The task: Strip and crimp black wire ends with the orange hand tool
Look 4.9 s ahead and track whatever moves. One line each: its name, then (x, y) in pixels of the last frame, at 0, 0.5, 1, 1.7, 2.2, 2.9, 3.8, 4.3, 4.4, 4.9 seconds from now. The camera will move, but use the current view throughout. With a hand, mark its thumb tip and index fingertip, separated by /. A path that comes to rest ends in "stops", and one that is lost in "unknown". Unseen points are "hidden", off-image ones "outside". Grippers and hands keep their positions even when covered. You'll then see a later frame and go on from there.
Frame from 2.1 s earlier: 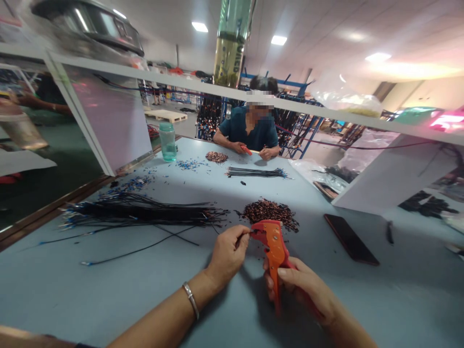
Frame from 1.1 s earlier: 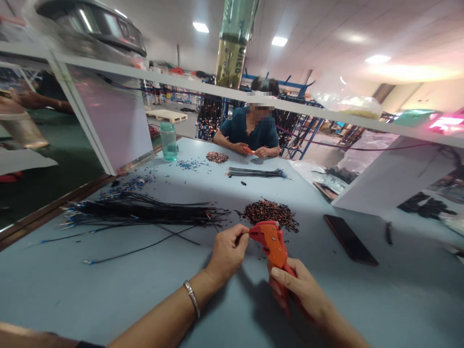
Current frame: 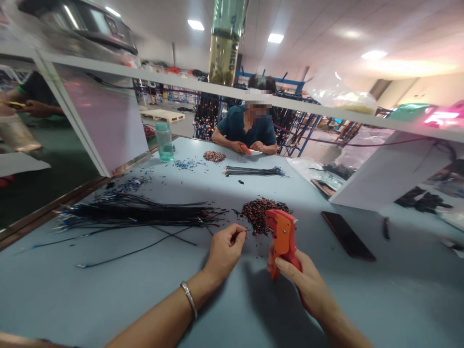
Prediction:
orange wire stripping tool: (284, 244) (264, 254) (264, 255) (266, 255) (279, 246) (274, 249) (273, 252) stops
thin black wire: (233, 236) (221, 239) (222, 239) (224, 241) (238, 244) (234, 234) stops
left hand: (245, 234)/(247, 240) (257, 247)/(255, 248) (259, 253)/(260, 254) (266, 251)/(256, 262) (252, 241)/(258, 243) (244, 232)/(247, 235) (246, 233)/(250, 238) stops
right hand: (276, 257)/(270, 257) (266, 261)/(265, 244) (266, 262)/(264, 246) (274, 264)/(267, 256) (272, 257)/(272, 253) (275, 263)/(264, 263) (275, 271)/(264, 269) (274, 270)/(265, 270) (273, 271)/(265, 271) (271, 272)/(273, 282)

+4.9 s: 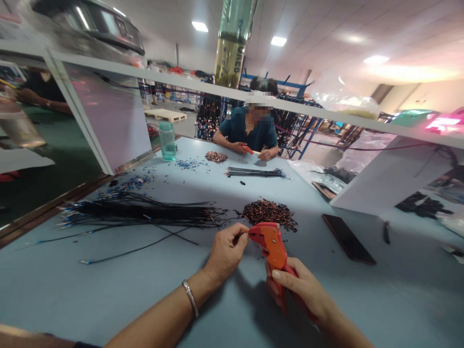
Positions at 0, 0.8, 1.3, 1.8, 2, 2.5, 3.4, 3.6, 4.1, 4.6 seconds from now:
orange wire stripping tool: (276, 254) (280, 249) (285, 245) (262, 259) (263, 258) (266, 256) (267, 255) (268, 255) (283, 246) (276, 251)
thin black wire: (236, 237) (234, 235) (236, 236) (223, 236) (225, 235) (227, 236) (229, 237) (228, 237) (238, 237) (235, 234)
left hand: (249, 233)/(252, 240) (246, 231)/(248, 237) (248, 233)/(250, 238) (259, 248)/(253, 248) (263, 252)/(259, 250) (264, 251)/(263, 253) (268, 249)/(262, 255) (266, 246)/(261, 256) (247, 235)/(251, 238) (245, 232)/(247, 235)
right hand: (272, 272)/(274, 282) (276, 264)/(279, 281) (276, 261)/(272, 262) (266, 266)/(263, 249) (269, 266)/(264, 248) (271, 264)/(266, 247) (276, 267)/(269, 262) (274, 264)/(271, 266) (278, 261)/(272, 259) (278, 263)/(266, 264)

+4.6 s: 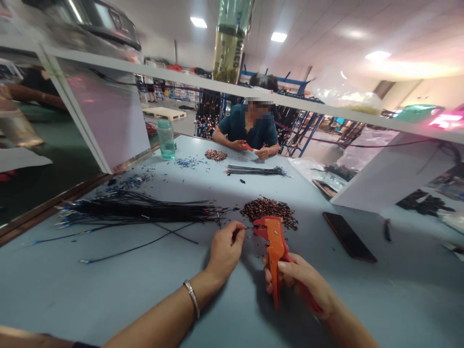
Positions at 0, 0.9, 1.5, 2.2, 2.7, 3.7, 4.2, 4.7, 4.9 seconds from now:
orange wire stripping tool: (276, 249) (275, 250) (275, 251) (275, 252) (280, 248) (264, 256) stops
left hand: (245, 231)/(247, 234) (249, 231)/(250, 235) (249, 232)/(252, 236) (249, 231)/(250, 237) (247, 229)/(248, 234) (257, 246)/(254, 246) (263, 252)/(260, 249) (263, 253)/(264, 253) (264, 253)/(264, 254)
right hand: (278, 262)/(266, 262) (278, 269)/(266, 267) (276, 268)/(268, 270) (271, 268)/(275, 283) (278, 263)/(278, 276) (272, 261)/(266, 245) stops

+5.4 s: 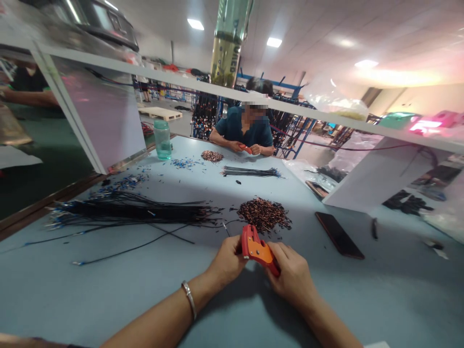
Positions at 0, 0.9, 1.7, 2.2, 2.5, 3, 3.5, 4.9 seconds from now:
orange wire stripping tool: (263, 252) (263, 251) (275, 244) (271, 248) (270, 249) (272, 250) (274, 254) (275, 253)
left hand: (255, 254)/(260, 252) (258, 249)/(260, 251) (243, 230)/(245, 235) (242, 231)/(243, 234) (245, 231)/(246, 237) stops
right hand: (269, 260)/(264, 247) (271, 261)/(267, 257) (275, 258)/(263, 257) (273, 263)/(263, 262) (273, 268)/(262, 265) (276, 273)/(262, 268) (277, 279)/(261, 269) (277, 277)/(263, 269)

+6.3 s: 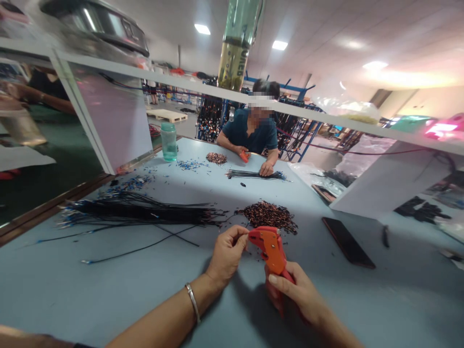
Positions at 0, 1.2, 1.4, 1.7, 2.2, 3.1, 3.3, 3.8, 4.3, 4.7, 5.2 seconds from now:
orange wire stripping tool: (274, 259) (286, 247) (287, 249) (267, 258) (266, 259) (267, 259) (268, 257) (271, 253) (287, 248) (279, 254) (278, 256)
thin black wire: (236, 240) (235, 235) (236, 237) (240, 245) (240, 248) (242, 250) (242, 250) (244, 246) (239, 237) stops
left hand: (251, 235)/(250, 240) (246, 231)/(246, 236) (249, 233)/(248, 238) (262, 244)/(258, 247) (267, 254)/(263, 255) (268, 255)/(268, 257) (270, 257)/(271, 253) (266, 248)/(261, 255) (251, 235)/(253, 239) (248, 233)/(251, 235) (252, 235)/(254, 238)
right hand: (270, 278)/(276, 292) (283, 262)/(273, 257) (278, 267)/(273, 262) (272, 267)/(269, 248) (275, 265)/(269, 247) (275, 265)/(270, 257) (276, 266)/(270, 258) (277, 263)/(274, 260) (285, 264)/(272, 259) (281, 273)/(268, 269) (281, 279)/(267, 273)

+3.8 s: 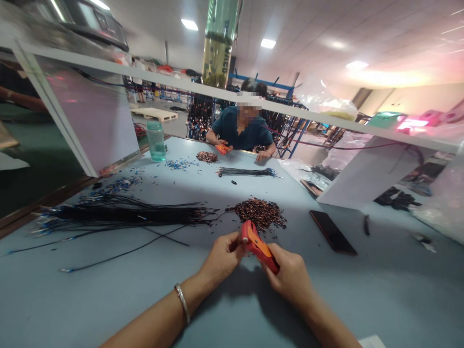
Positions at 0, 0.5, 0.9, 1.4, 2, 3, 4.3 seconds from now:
orange wire stripping tool: (261, 248) (275, 243) (268, 249) (266, 250) (267, 253) stops
thin black wire: (233, 244) (229, 235) (227, 235) (229, 236) (229, 237) stops
left hand: (254, 244)/(251, 251) (241, 232)/(243, 236) (238, 231)/(241, 232) (241, 232)/(243, 235) (240, 232)/(244, 238) stops
right hand: (266, 258)/(263, 255) (273, 258)/(261, 254) (269, 267)/(258, 264) (269, 273)/(256, 268) (268, 275)/(257, 271) (269, 274)/(262, 280) (264, 274)/(264, 282)

